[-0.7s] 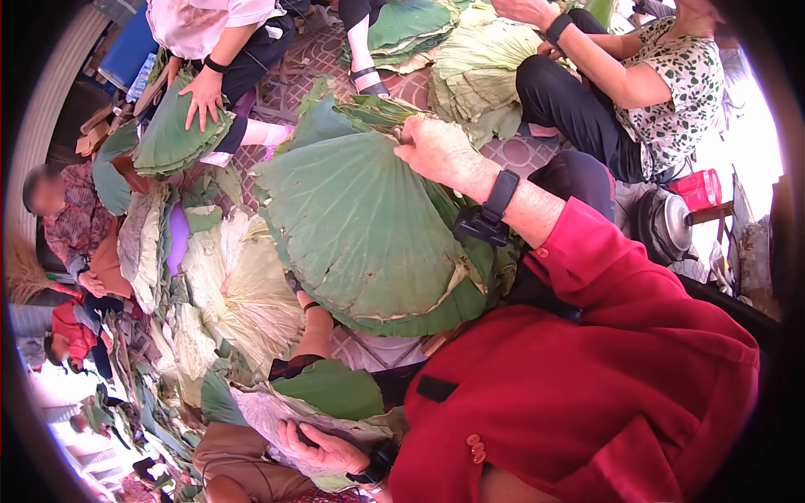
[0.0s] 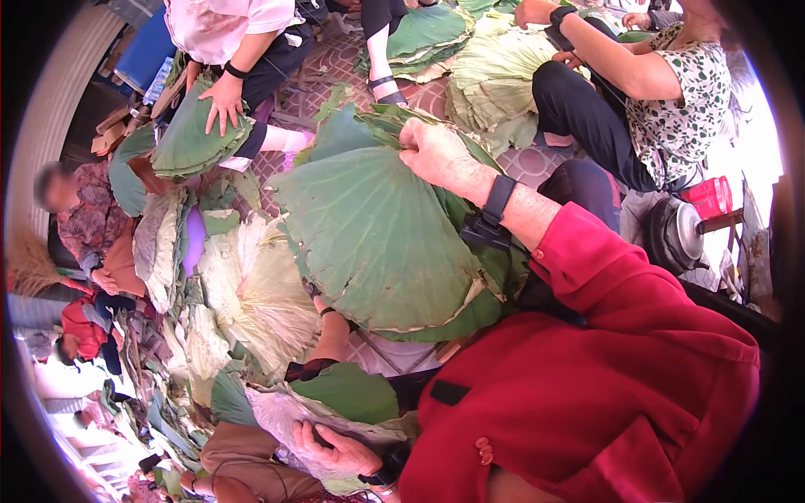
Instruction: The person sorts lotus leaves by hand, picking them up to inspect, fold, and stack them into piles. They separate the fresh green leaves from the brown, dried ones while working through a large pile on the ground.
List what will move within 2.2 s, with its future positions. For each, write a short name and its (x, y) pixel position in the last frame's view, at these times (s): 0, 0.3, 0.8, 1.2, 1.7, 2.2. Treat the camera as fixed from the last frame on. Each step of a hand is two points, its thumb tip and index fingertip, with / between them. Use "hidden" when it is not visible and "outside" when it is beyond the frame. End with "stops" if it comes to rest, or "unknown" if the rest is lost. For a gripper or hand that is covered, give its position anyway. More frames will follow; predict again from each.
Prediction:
dried grey-brown lotus leaf: (317, 430) (317, 428) (315, 428) (312, 424) (303, 410) (297, 392)
left hand: (318, 429)/(305, 425) (318, 429)/(306, 424) (318, 428)/(305, 424) (319, 426)/(305, 420) (321, 424)/(302, 418) (336, 410)/(316, 402)
right hand: (402, 158)/(410, 146) (391, 169)/(391, 156) (403, 158)/(406, 149) (399, 160)/(398, 140) (327, 377)/(329, 363) (317, 381)/(315, 366)

